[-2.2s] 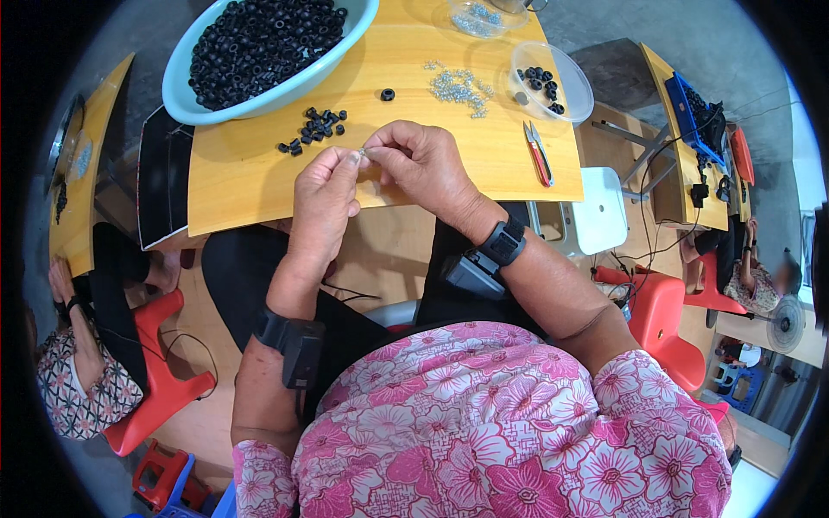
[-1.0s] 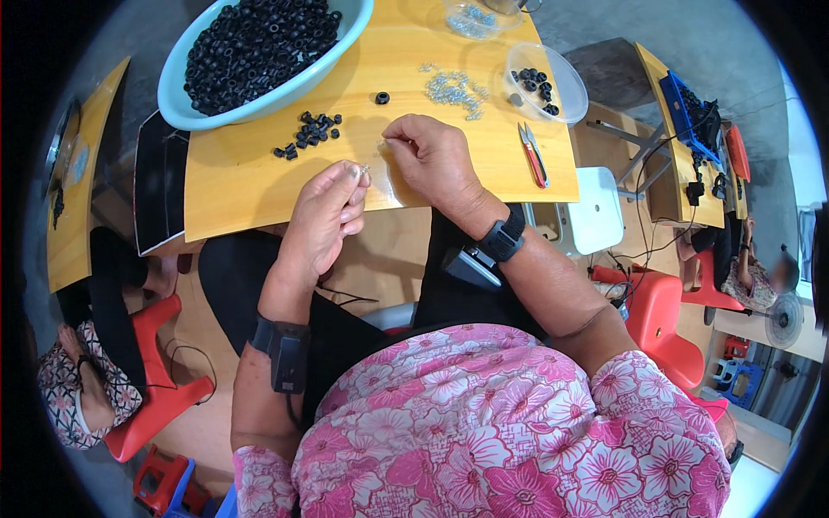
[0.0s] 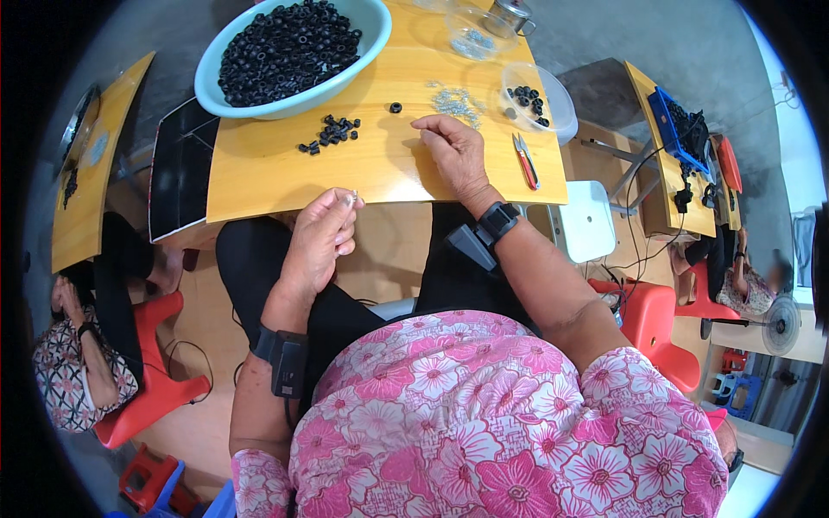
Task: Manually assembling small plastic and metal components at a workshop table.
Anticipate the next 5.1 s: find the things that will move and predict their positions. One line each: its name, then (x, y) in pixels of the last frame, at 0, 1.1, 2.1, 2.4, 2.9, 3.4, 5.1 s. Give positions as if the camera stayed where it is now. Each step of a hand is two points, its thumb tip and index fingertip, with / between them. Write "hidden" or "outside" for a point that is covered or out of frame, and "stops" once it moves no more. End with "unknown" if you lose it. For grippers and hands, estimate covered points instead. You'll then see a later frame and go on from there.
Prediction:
black plastic ring cap: hidden (348, 261) (364, 251) (364, 250) (366, 251) (362, 245) (351, 218)
left hand: (348, 195)/(356, 208) (344, 246)/(355, 243) (360, 257)/(366, 234) (357, 257)/(359, 240) (365, 257)/(362, 232) (358, 252)/(354, 227) (350, 228)/(343, 211)
right hand: (425, 135)/(418, 127) (381, 236)/(379, 233) (377, 243)/(373, 242) (376, 246)/(371, 243) (373, 247)/(370, 244) (371, 254)/(363, 242) (362, 146)/(363, 138)

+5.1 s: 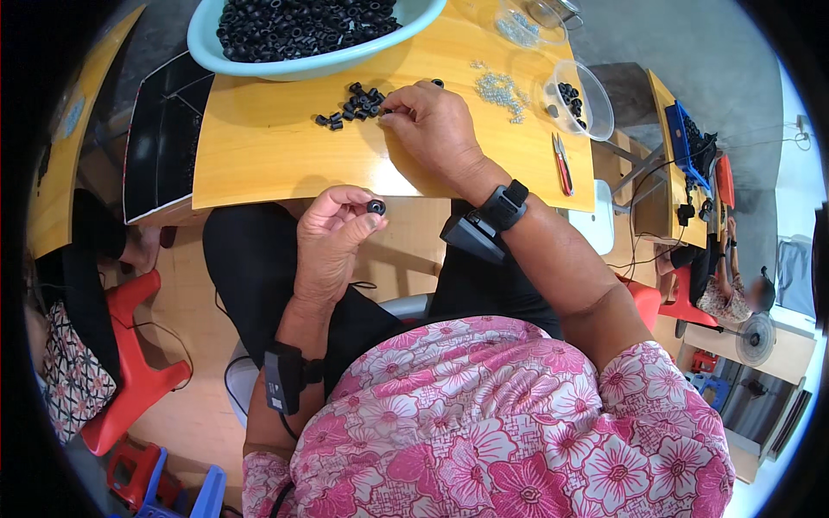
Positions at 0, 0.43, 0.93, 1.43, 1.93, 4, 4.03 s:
small black plastic insert: (383, 113) (396, 132) (402, 141) hidden hidden (379, 196) (379, 196)
right hand: (389, 119)/(389, 110) (399, 137)/(397, 131) (404, 147)/(399, 136) (412, 155)/(404, 148) (422, 151)/(421, 143) (387, 191)/(375, 187) (387, 191)/(374, 186)

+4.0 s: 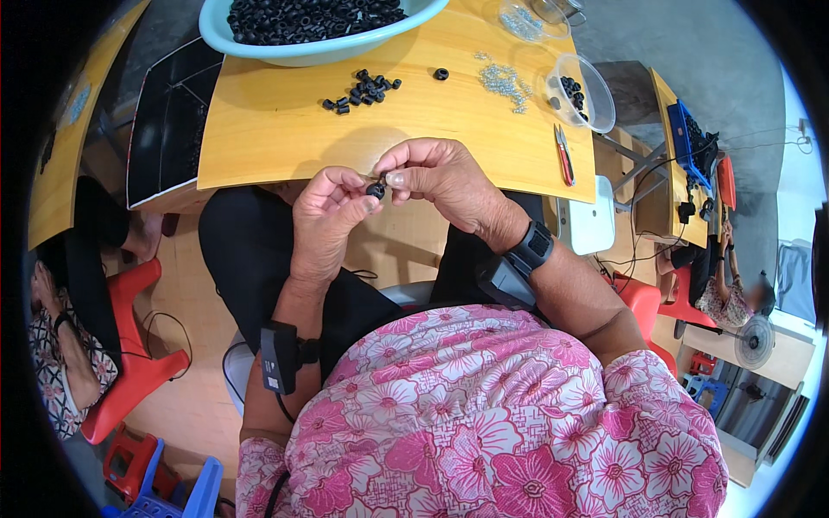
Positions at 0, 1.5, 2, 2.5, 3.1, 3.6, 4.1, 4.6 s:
black plastic ring cap: (374, 190) (373, 188) (374, 191) (378, 197) (384, 204) (390, 209) stops
left hand: (371, 200)/(360, 183) (367, 195)/(359, 181) (370, 199)/(362, 186) (376, 205)/(367, 189) (381, 212)/(376, 196) (386, 218)/(381, 199) (397, 224)/(388, 187) (409, 224)/(409, 191)
right hand: (391, 175)/(379, 171) (388, 182)/(381, 177) (389, 185)/(380, 181) (394, 184)/(386, 184) (398, 197)/(388, 210) (401, 201)/(395, 217) (400, 220)/(392, 221) (406, 227)/(397, 209)

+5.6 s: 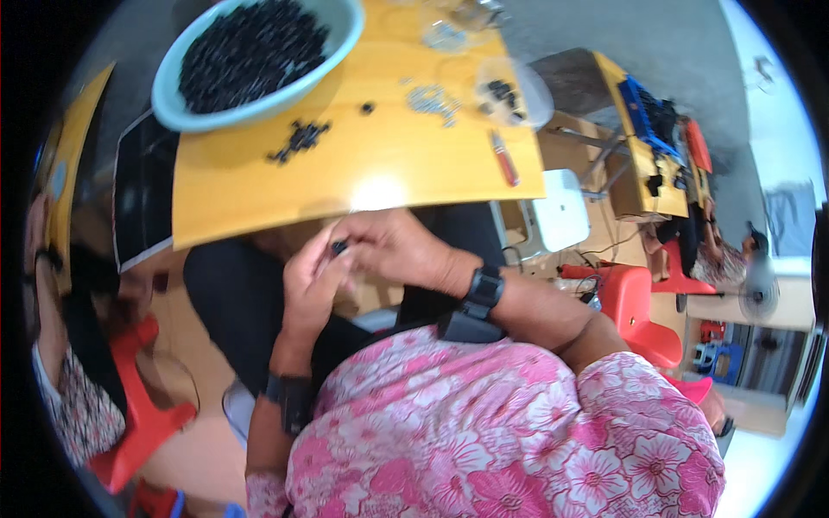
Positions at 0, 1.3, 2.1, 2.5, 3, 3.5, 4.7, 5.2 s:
black plastic ring cap: (367, 107) (365, 112) (317, 233) stops
tiny metal spring: hidden hidden hidden hidden (445, 125) (429, 139) (411, 140) (411, 141)
left hand: (345, 253)/(343, 222) (314, 237)/(321, 219) (325, 242)/(317, 220) (321, 239)/(316, 231) stops
right hand: (346, 256)/(336, 249) (371, 118)/(373, 104) (318, 233)/(321, 238) (341, 170)/(345, 174) (458, 122)/(456, 117) (438, 139)/(440, 136) (427, 139)/(424, 136) (424, 140)/(421, 135)

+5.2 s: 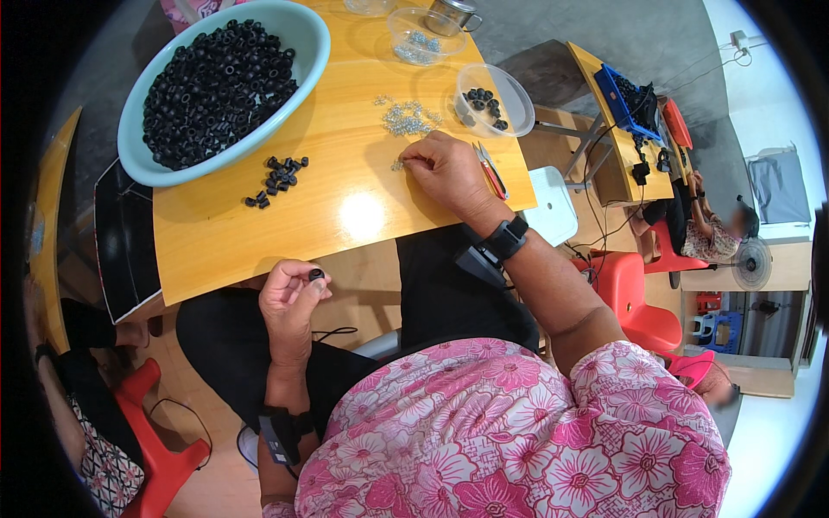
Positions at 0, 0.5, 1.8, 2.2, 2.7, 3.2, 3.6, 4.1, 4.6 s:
small black plastic insert: (304, 162) (304, 162) (304, 162) (304, 162) (307, 162) (335, 254) (336, 274) stops
left hand: (317, 279)/(313, 270) (318, 279)/(315, 269) (310, 276)/(308, 271) (319, 276)/(318, 268) (320, 278)/(317, 268) (316, 278)/(315, 266) (325, 287)/(324, 275) (332, 290)/(327, 279) (332, 289)/(327, 278)
right hand: (413, 161)/(409, 155) (416, 159)/(413, 156) (336, 274)/(317, 270) (332, 186)/(321, 177) (317, 167)/(315, 156) (343, 258)/(332, 249) (347, 269)/(330, 266) stops

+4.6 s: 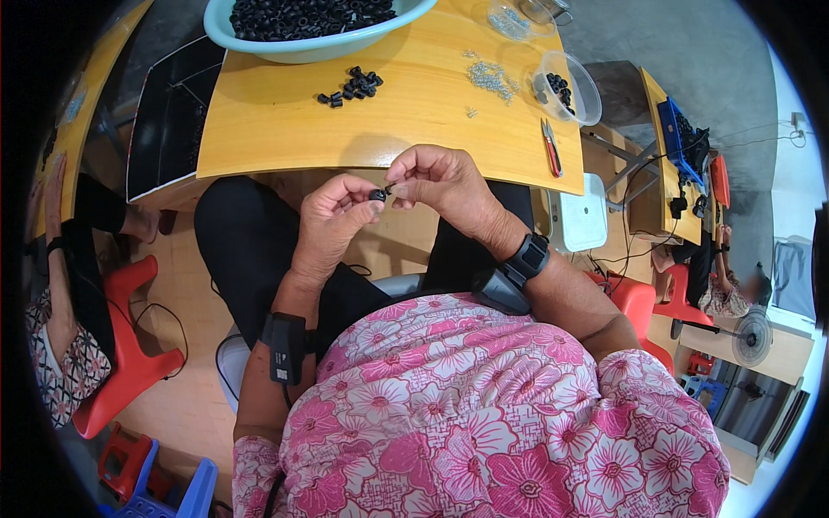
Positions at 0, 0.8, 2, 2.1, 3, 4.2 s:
right hand: (398, 189)/(391, 179) (399, 197)/(390, 184) (393, 200)/(387, 189) (392, 201)/(387, 191) (391, 192)/(383, 181) (388, 190)/(375, 185)

